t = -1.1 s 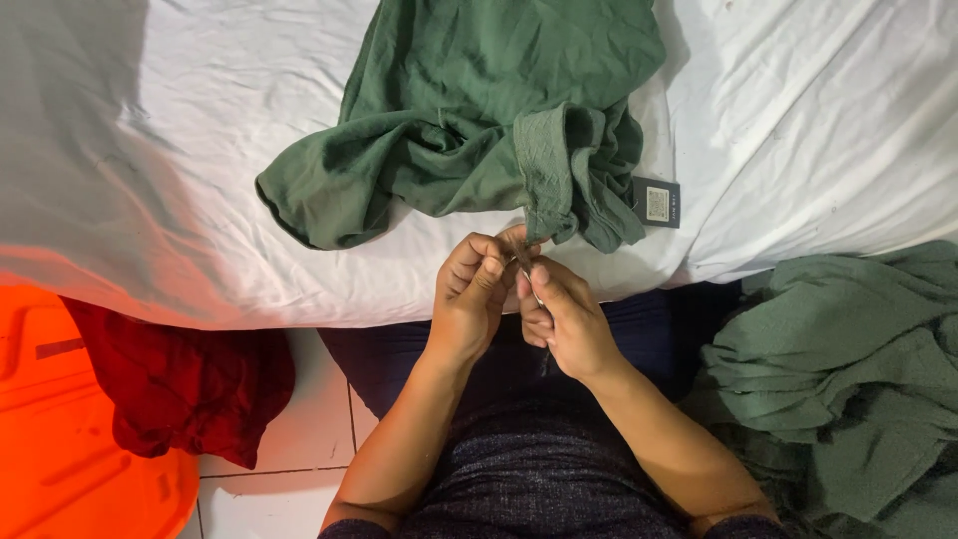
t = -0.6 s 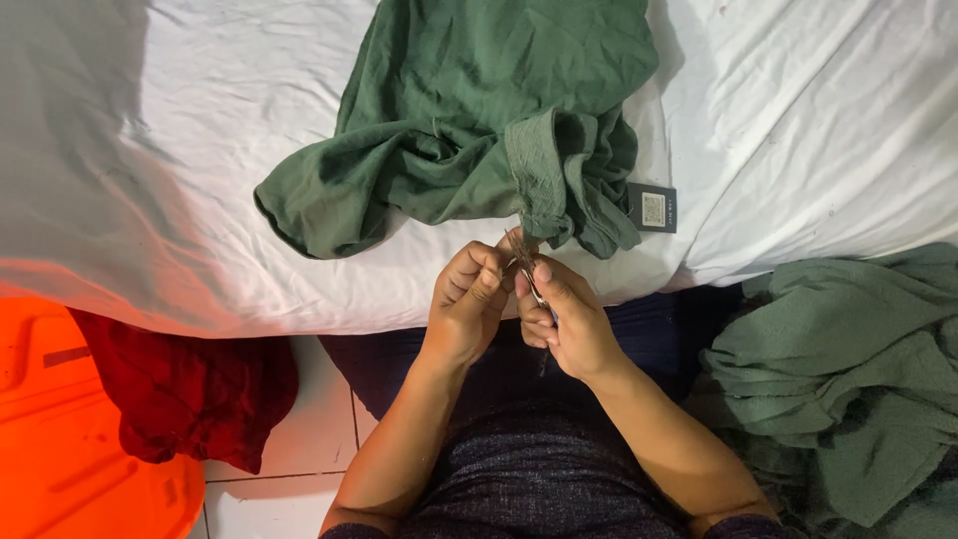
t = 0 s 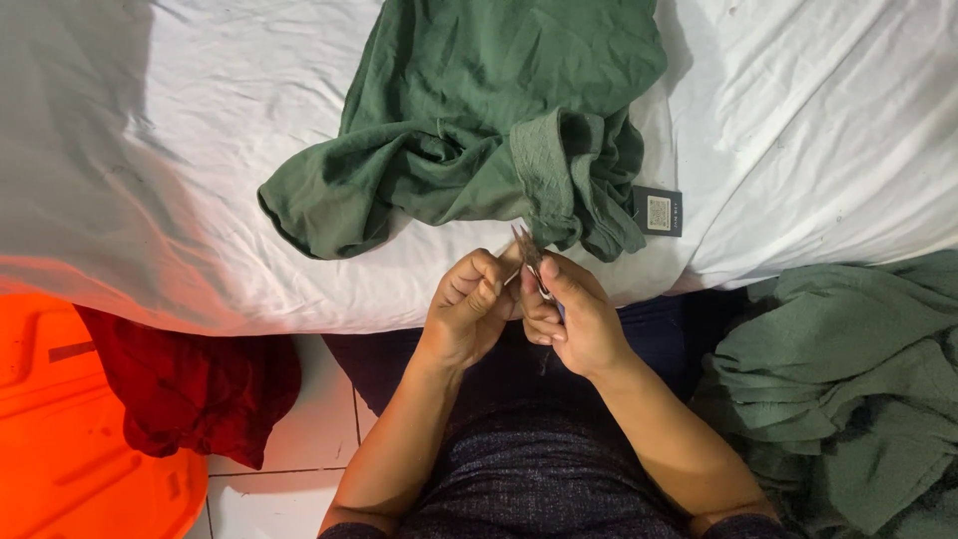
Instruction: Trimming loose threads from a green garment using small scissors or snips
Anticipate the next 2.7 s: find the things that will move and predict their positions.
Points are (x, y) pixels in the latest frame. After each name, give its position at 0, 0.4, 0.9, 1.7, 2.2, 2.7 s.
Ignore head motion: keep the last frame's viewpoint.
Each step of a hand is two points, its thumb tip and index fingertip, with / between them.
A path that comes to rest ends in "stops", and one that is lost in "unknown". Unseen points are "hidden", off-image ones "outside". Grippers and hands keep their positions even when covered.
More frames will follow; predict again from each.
green garment with tag: (494, 126) (494, 126) (486, 122) (474, 125) (464, 128) (463, 128)
small thread snips: (534, 268) (613, 266) (597, 240) (542, 289) (516, 272) (503, 262)
left hand: (496, 276)/(490, 294) (489, 307)/(490, 333) (524, 247)/(514, 237) (495, 251)/(496, 258) (485, 253)/(487, 264) (486, 261)/(486, 274)
right hand: (546, 258)/(528, 292) (565, 265)/(588, 242) (546, 236)/(566, 235) (555, 295)/(526, 300) (526, 267)/(521, 300) (511, 269)/(515, 299)

